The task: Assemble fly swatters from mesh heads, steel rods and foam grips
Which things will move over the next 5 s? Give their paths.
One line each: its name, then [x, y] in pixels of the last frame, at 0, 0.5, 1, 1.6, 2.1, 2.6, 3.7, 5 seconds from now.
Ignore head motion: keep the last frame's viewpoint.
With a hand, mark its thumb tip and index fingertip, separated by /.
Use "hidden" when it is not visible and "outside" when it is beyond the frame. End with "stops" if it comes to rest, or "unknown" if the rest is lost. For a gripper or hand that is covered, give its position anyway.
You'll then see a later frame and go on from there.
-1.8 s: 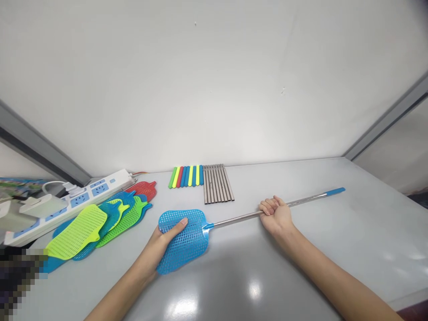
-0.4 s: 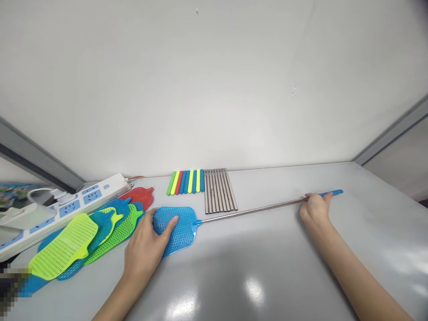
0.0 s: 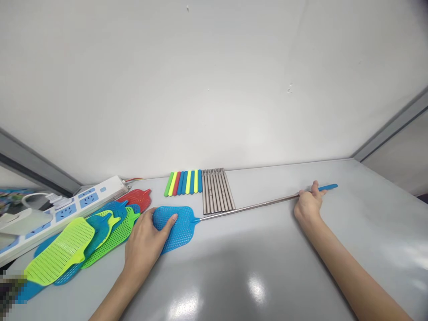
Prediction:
blue fly swatter with steel rod and blue grip: [241, 209] [241, 209] [243, 210] [247, 207] [246, 213] [247, 214] [249, 214] [250, 217]
left hand: [174, 215]/[157, 209] [174, 214]/[157, 207] [171, 219]/[154, 208] [173, 222]/[155, 208] [172, 220]/[161, 207] [175, 220]/[163, 208] [176, 221]/[166, 208] [176, 227]/[176, 224]

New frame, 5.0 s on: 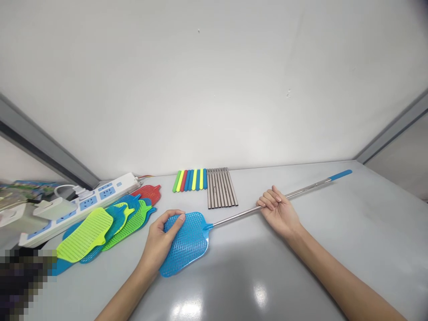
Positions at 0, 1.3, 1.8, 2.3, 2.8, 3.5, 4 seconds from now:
blue fly swatter with steel rod and blue grip: [252, 210] [249, 212] [249, 213] [248, 214] [248, 215] [250, 218] [252, 220]
left hand: [185, 216]/[184, 215] [186, 215]/[186, 216] [185, 215]/[185, 215] [185, 215]/[185, 215] [185, 216]/[185, 215] [187, 221]/[187, 220] [191, 223]/[190, 222]
right hand: [274, 188]/[281, 201] [268, 191]/[275, 205] [266, 193]/[273, 206] [264, 195]/[272, 208] [264, 194]/[271, 207] [264, 197]/[271, 210] [260, 200]/[268, 213]

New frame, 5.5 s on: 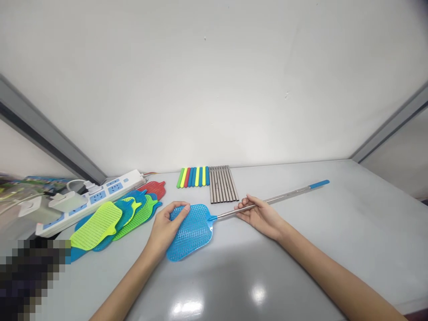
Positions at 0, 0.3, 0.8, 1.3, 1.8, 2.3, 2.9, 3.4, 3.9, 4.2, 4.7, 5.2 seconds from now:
blue fly swatter with steel rod and blue grip: [250, 207] [246, 203] [243, 201] [246, 203] [243, 205] [246, 203] stops
left hand: [191, 207]/[189, 207] [182, 204]/[181, 203] [178, 201]/[177, 202] [179, 202]/[179, 203] [175, 201]/[176, 204] [177, 202]/[178, 205] stops
right hand: [249, 196]/[249, 202] [252, 194]/[246, 200] [259, 188]/[256, 194] [261, 188]/[259, 196] [259, 189]/[252, 203] [261, 188]/[266, 210] [261, 188]/[269, 207] [261, 188]/[267, 206] [261, 188]/[265, 206] [260, 188]/[265, 205] [260, 188]/[264, 206] [260, 189]/[263, 208]

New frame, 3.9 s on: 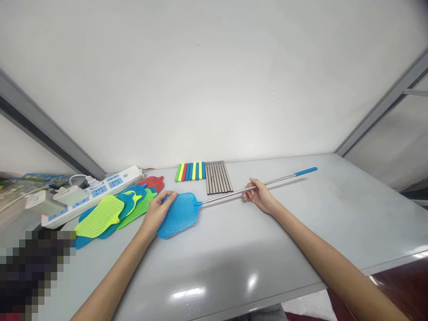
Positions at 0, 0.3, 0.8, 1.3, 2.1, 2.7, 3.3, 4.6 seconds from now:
right hand: [251, 178]/[256, 194] [251, 178]/[255, 193] [251, 179]/[254, 194] [251, 179]/[253, 196] [251, 182]/[256, 204] [251, 182]/[255, 205] [250, 183]/[255, 207] [250, 180]/[256, 195]

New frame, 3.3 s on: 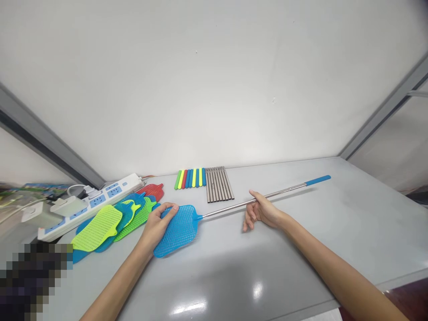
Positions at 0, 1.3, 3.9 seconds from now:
right hand: [251, 192]/[257, 218] [251, 188]/[258, 205] [253, 186]/[258, 202]

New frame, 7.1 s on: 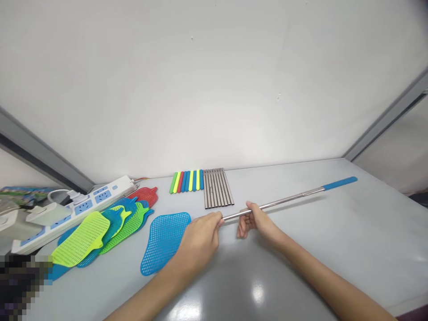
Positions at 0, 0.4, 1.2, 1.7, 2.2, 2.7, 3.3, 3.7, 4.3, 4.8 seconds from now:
blue fly swatter with steel rod and blue grip: [249, 211] [241, 211] [246, 231] [247, 230] [245, 222] stops
left hand: [220, 221]/[220, 234] [211, 225]/[210, 233] [210, 238]/[213, 248] [216, 237]/[218, 247] [212, 234]/[217, 222] [203, 230]/[207, 222] [206, 232]/[211, 228] stops
right hand: [245, 202]/[245, 228] [261, 191]/[269, 196] [268, 208]/[276, 224] [269, 208]/[274, 225] [269, 203]/[275, 217] [271, 201]/[279, 212] [271, 202]/[278, 213] stops

